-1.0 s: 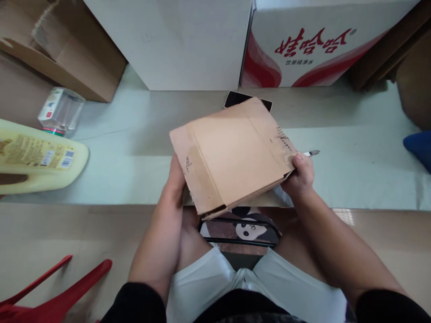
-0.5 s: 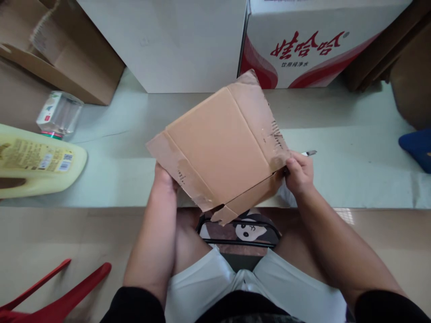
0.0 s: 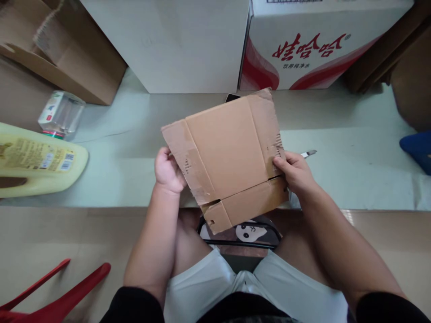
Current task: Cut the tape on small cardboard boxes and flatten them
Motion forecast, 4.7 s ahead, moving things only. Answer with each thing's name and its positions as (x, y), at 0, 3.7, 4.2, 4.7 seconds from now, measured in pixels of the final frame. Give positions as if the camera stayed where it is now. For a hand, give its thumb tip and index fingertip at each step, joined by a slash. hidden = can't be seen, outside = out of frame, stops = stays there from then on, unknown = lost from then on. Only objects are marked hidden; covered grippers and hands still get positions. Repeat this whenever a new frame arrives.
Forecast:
flattened brown cardboard box: (226, 159) hidden (400, 46) (400, 46)
left hand: (173, 143)/(190, 147) (191, 130)/(205, 137) (189, 128)/(204, 135) (172, 134)/(190, 140)

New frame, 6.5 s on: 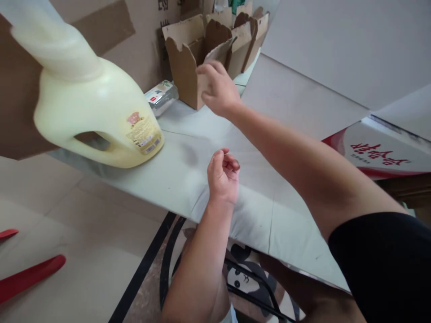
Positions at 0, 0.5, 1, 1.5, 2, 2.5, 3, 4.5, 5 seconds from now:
small brown cardboard box: (195, 63) (224, 113) (256, 169) (281, 201) (277, 212) (277, 212) (258, 191) (267, 192) (264, 192)
left hand: (222, 148)/(224, 152) (204, 153)/(212, 160) (195, 153)/(205, 153) (289, 180)/(290, 189) (299, 186)/(305, 182) (295, 186)/(301, 186) (274, 170)/(273, 167) (294, 182)/(278, 159) (303, 193)/(290, 171)

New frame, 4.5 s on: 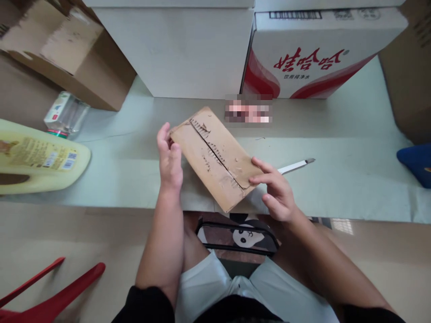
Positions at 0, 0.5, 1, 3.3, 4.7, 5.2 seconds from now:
small brown cardboard box: (215, 160) (216, 161) (217, 161) (215, 160) (253, 177) (232, 153)
white utility knife: (294, 166) (293, 166) (269, 161) (339, 166) hidden (290, 158)
left hand: (178, 147)/(173, 127) (194, 153)/(186, 135) (194, 152)/(185, 135) (192, 154)/(187, 137) (205, 156)/(213, 156) (186, 143)/(188, 147)
right hand: (259, 196)/(248, 182) (273, 167)/(277, 161) (262, 175)/(266, 171) (328, 189)/(312, 174) unknown

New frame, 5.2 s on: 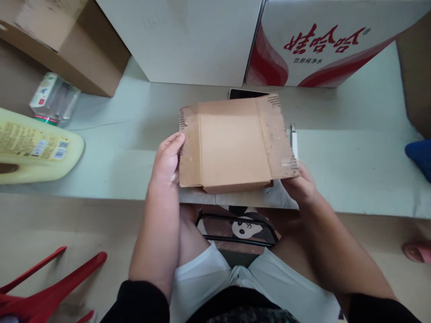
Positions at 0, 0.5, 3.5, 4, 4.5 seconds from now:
small brown cardboard box: (236, 144) (234, 152) (405, 45) (395, 44) (404, 41)
left hand: (187, 132)/(188, 137) (184, 140)/(192, 137) (137, 116)/(162, 130) (137, 119)/(160, 133) (137, 122)/(158, 132)
right hand: (279, 169)/(269, 166) (265, 189)/(265, 175) (423, 56)/outside (387, 74)/(392, 66) (349, 104)/(356, 98)

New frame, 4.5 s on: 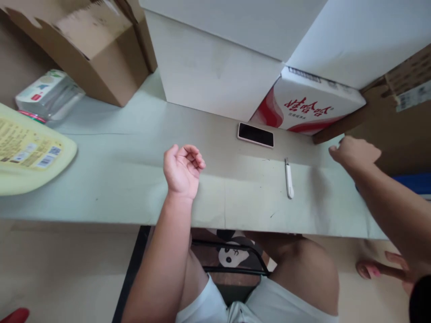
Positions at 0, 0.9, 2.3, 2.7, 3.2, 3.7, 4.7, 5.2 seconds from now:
small brown cardboard box: (98, 52) (83, 46) (248, 174) (252, 179) (251, 179) (246, 147) (245, 171) (242, 169)
left hand: (173, 140)/(193, 152) (118, 146)/(141, 156) (224, 150)/(227, 152) (239, 154)/(238, 143) (233, 156)/(239, 151) (212, 147)/(212, 146) (240, 170)/(253, 166) (240, 166)/(243, 158)
right hand: (328, 149)/(332, 146) (57, 53)/(57, 74) (295, 196)/(299, 184) (310, 210)/(296, 186) (302, 205)/(295, 185) (293, 204)/(282, 174) (295, 191)/(283, 174) (296, 181)/(289, 174)

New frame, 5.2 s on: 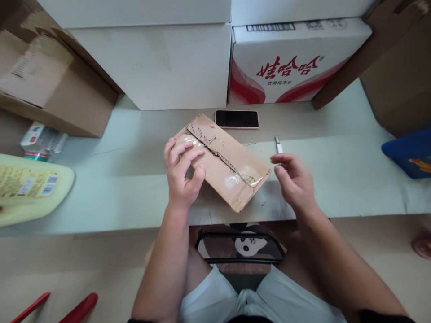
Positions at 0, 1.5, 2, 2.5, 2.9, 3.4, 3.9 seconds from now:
small brown cardboard box: (221, 162) (220, 162) (219, 161) (223, 162) (217, 167) (212, 170) (211, 160)
white utility knife: (279, 148) (281, 214) (280, 220) (372, 182) (291, 159) (282, 160) (282, 160)
left hand: (200, 164)/(203, 154) (199, 164)/(203, 155) (201, 164)/(204, 156) (201, 164)/(203, 156) (195, 166)/(200, 157) (184, 164)/(190, 159) (160, 157)/(186, 152)
right hand: (274, 166)/(270, 159) (273, 209)/(263, 212) (267, 206)/(254, 207) (389, 201)/(335, 166) (267, 171)/(280, 156) (251, 180)/(239, 178) (255, 194)/(248, 163)

